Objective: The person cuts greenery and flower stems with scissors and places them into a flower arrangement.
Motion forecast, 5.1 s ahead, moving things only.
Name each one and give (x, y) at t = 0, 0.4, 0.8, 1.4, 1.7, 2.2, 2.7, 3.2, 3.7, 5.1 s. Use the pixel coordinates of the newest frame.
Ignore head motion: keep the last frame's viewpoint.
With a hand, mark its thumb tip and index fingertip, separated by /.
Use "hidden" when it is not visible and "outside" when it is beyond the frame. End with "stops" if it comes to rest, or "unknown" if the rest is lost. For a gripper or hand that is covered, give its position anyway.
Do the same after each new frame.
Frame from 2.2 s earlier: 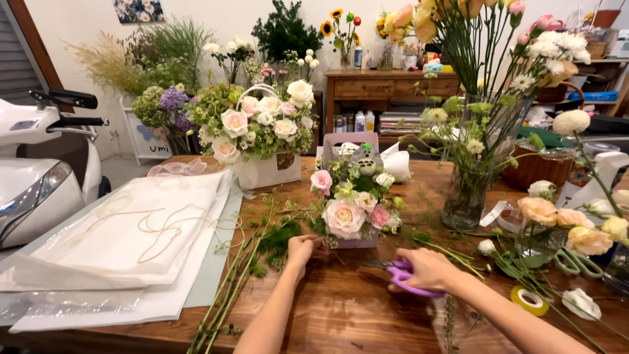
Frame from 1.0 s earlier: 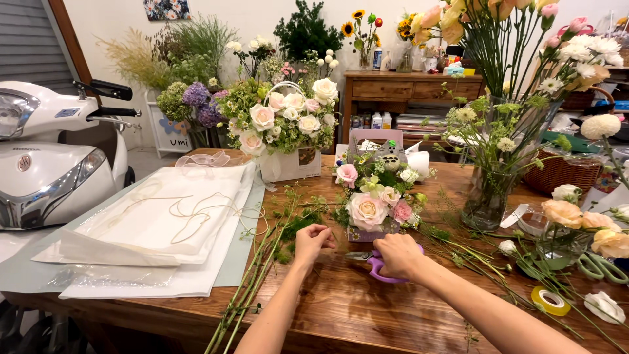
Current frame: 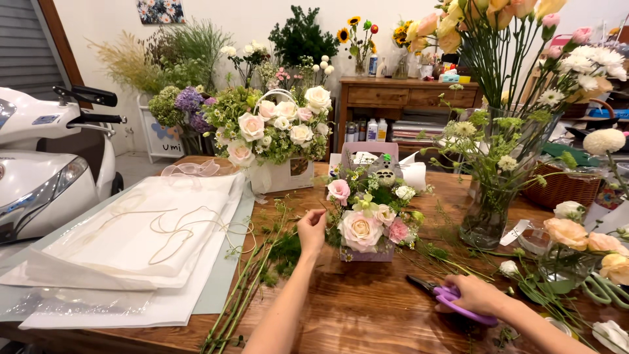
small green sprig with tiny buds: (326, 212) (329, 219) (329, 220) (332, 220) (330, 217) (329, 212) (328, 211) (334, 219) (326, 214) (305, 208)
left hand: (326, 214)/(329, 212) (333, 222)/(335, 221) (331, 221)/(334, 221) (335, 226)/(337, 224) (333, 222)/(334, 220) (331, 225)/(331, 231) (334, 216)/(336, 216) (329, 233)/(333, 235) (329, 221)/(333, 209) (321, 208)/(323, 211)

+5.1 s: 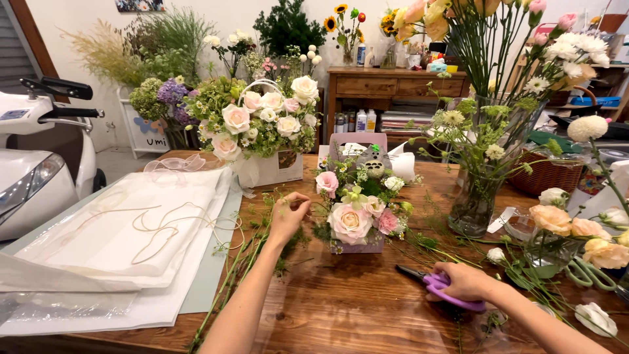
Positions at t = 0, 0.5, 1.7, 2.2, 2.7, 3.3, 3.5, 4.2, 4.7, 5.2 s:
small green sprig with tiny buds: (293, 202) (296, 197) (316, 202) (317, 204) (310, 206) (325, 217) (326, 218) hidden hidden hidden
left hand: (309, 201)/(312, 205) (311, 199)/(316, 204) (322, 209)/(328, 206) (324, 209)/(329, 210) (318, 203)/(323, 201) (328, 222)/(329, 222) (330, 224)/(328, 224) (328, 224)/(327, 222) (333, 223)/(330, 216) (328, 225)/(326, 227)
right hand: (425, 299)/(434, 281) (431, 279)/(422, 259) (363, 251)/(351, 230) (365, 251)/(352, 229) (366, 251)/(351, 229) (369, 254)/(354, 231) stops

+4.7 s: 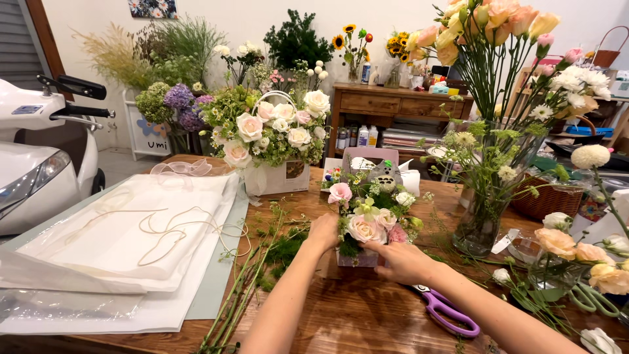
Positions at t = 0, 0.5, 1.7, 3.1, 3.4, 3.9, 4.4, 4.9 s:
small green sprig with tiny buds: hidden hidden hidden (329, 220) (314, 217) (318, 218) (337, 227) hidden
left hand: (339, 236)/(336, 229) (334, 238)/(332, 240) (341, 239)/(340, 240) (337, 234)/(330, 243) (326, 224)/(325, 226) (324, 222)/(323, 221) (341, 233)/(338, 233) (339, 234)/(337, 233)

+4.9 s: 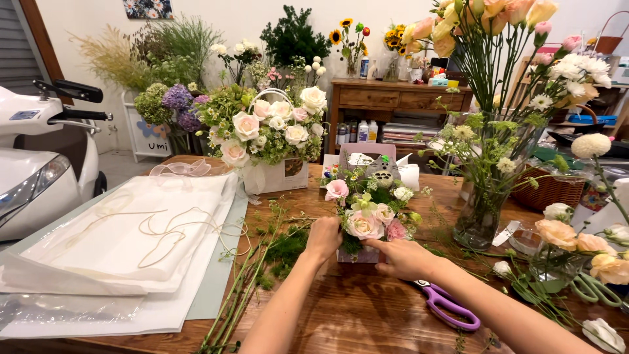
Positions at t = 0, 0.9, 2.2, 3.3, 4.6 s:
left hand: (340, 231)/(338, 230) (342, 234)/(340, 235) (326, 222)/(324, 224) (311, 228)/(309, 221) (328, 240)/(334, 222)
right hand: (378, 267)/(367, 245) (379, 268)/(368, 248) (381, 275)/(371, 269) (399, 284)/(386, 275) (426, 288)/(414, 284)

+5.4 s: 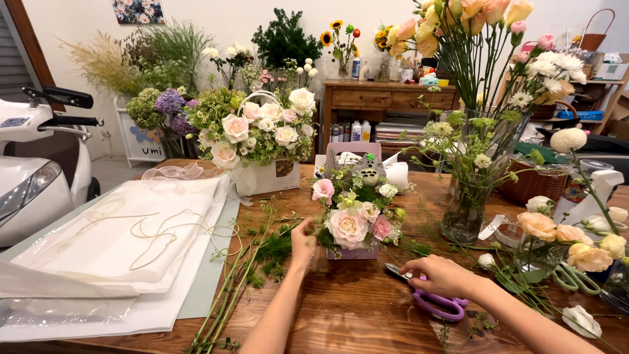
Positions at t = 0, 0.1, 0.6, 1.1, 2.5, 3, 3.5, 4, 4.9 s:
left hand: (315, 239)/(324, 220) (317, 239)/(325, 219) (319, 235)/(326, 220) (325, 232)/(327, 222) (318, 229)/(317, 233) (311, 234)/(322, 226) (319, 239)/(332, 229) (299, 227)/(303, 226) (288, 233)/(308, 234)
right hand: (411, 280)/(401, 275) (411, 280)/(400, 276) (410, 280)/(400, 275) (411, 280)/(402, 273) (410, 278)/(399, 272) (403, 278)/(393, 272) (402, 278)/(391, 273) (404, 279)/(392, 272) (435, 305)/(426, 292)

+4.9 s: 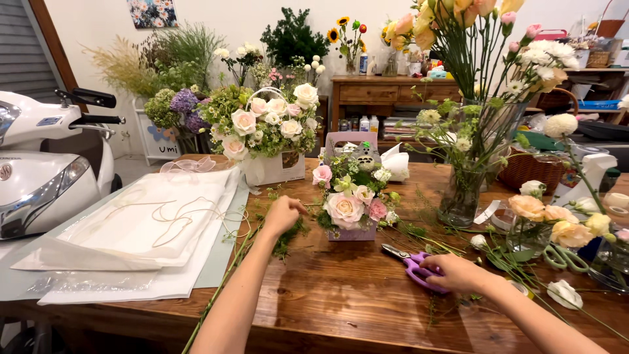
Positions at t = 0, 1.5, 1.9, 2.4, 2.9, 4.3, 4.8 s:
thin green sprig: hidden hidden hidden (242, 221) (240, 222) (274, 194) (293, 214)
left hand: (292, 214)/(310, 216) (298, 264)/(294, 261) (289, 259)/(291, 261) (291, 250)/(293, 245) (235, 230)/(240, 227) (277, 197)/(278, 197) (296, 220)/(295, 225)
right hand: (427, 280)/(420, 269) (464, 324)/(462, 290) (466, 324)/(461, 287) (458, 306)/(437, 273) (437, 291)/(409, 268) (429, 281)/(422, 263) (421, 285)/(418, 262)

